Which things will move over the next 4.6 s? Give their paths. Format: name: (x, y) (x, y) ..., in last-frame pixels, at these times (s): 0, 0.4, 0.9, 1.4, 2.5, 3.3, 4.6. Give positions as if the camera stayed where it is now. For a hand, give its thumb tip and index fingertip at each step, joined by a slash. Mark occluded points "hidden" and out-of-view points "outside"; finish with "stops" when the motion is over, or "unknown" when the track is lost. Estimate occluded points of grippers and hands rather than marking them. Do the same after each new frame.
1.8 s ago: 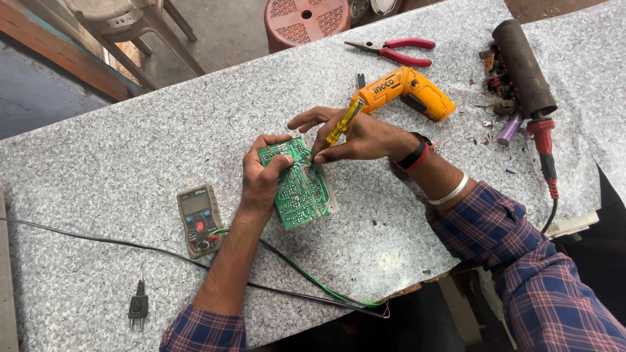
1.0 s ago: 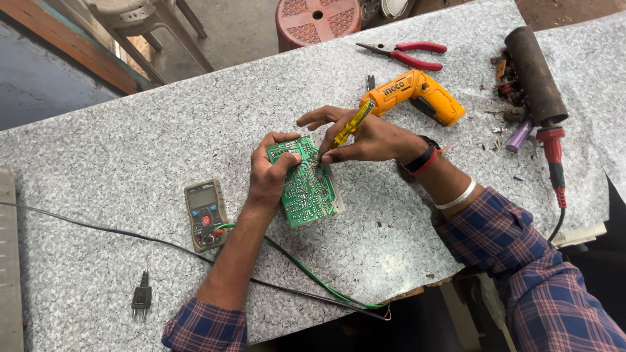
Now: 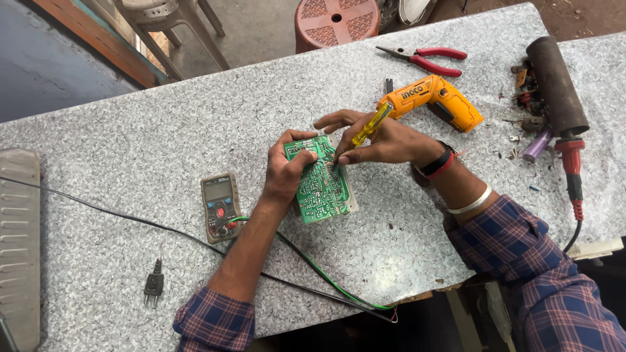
yellow-handled screwdriver: (365, 131) (362, 133) (377, 115) (380, 116) (371, 125) (369, 124) (378, 121)
right hand: (341, 168)/(337, 162) (339, 169)/(337, 164) (345, 136)/(342, 130) (346, 138)/(348, 135) (341, 149)/(340, 146) (339, 149)/(338, 145) (343, 138)/(349, 140)

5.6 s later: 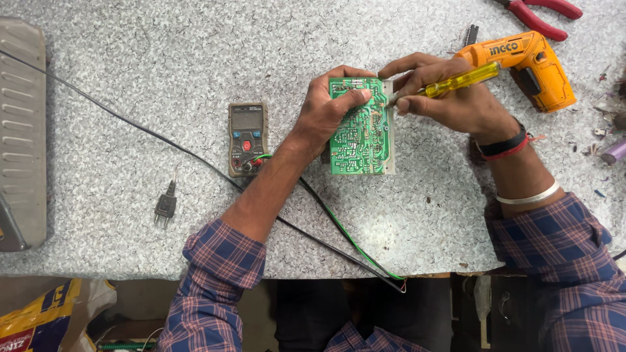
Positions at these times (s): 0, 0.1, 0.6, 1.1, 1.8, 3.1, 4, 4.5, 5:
yellow-handled screwdriver: (444, 86) (444, 88) (444, 90) (444, 88) (442, 95) (440, 91) (444, 97) (446, 86) (422, 94)
right hand: (398, 107)/(402, 105) (398, 112)/(404, 109) (399, 114)/(401, 107) (398, 109)/(398, 104) (401, 117)/(398, 107) (399, 109)/(392, 103) (400, 118)/(399, 109) (401, 96)/(402, 93) (381, 115)/(373, 73)

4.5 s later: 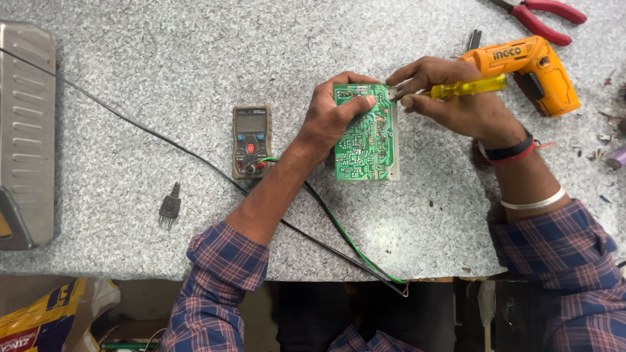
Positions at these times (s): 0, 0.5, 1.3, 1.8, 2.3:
green circuit board: (366, 132) (367, 132) (364, 136) (363, 135) (363, 115)
yellow-handled screwdriver: (449, 90) (425, 97) (424, 98) (417, 109) (432, 91)
left hand: (370, 101)/(377, 88) (366, 100)/(377, 89) (364, 101)/(370, 91) (364, 101)/(370, 91) (362, 89)/(365, 68)
right hand: (404, 100)/(405, 97) (384, 119)/(377, 77) (385, 118)/(369, 79) (381, 126)/(369, 79) (392, 116)/(377, 70)

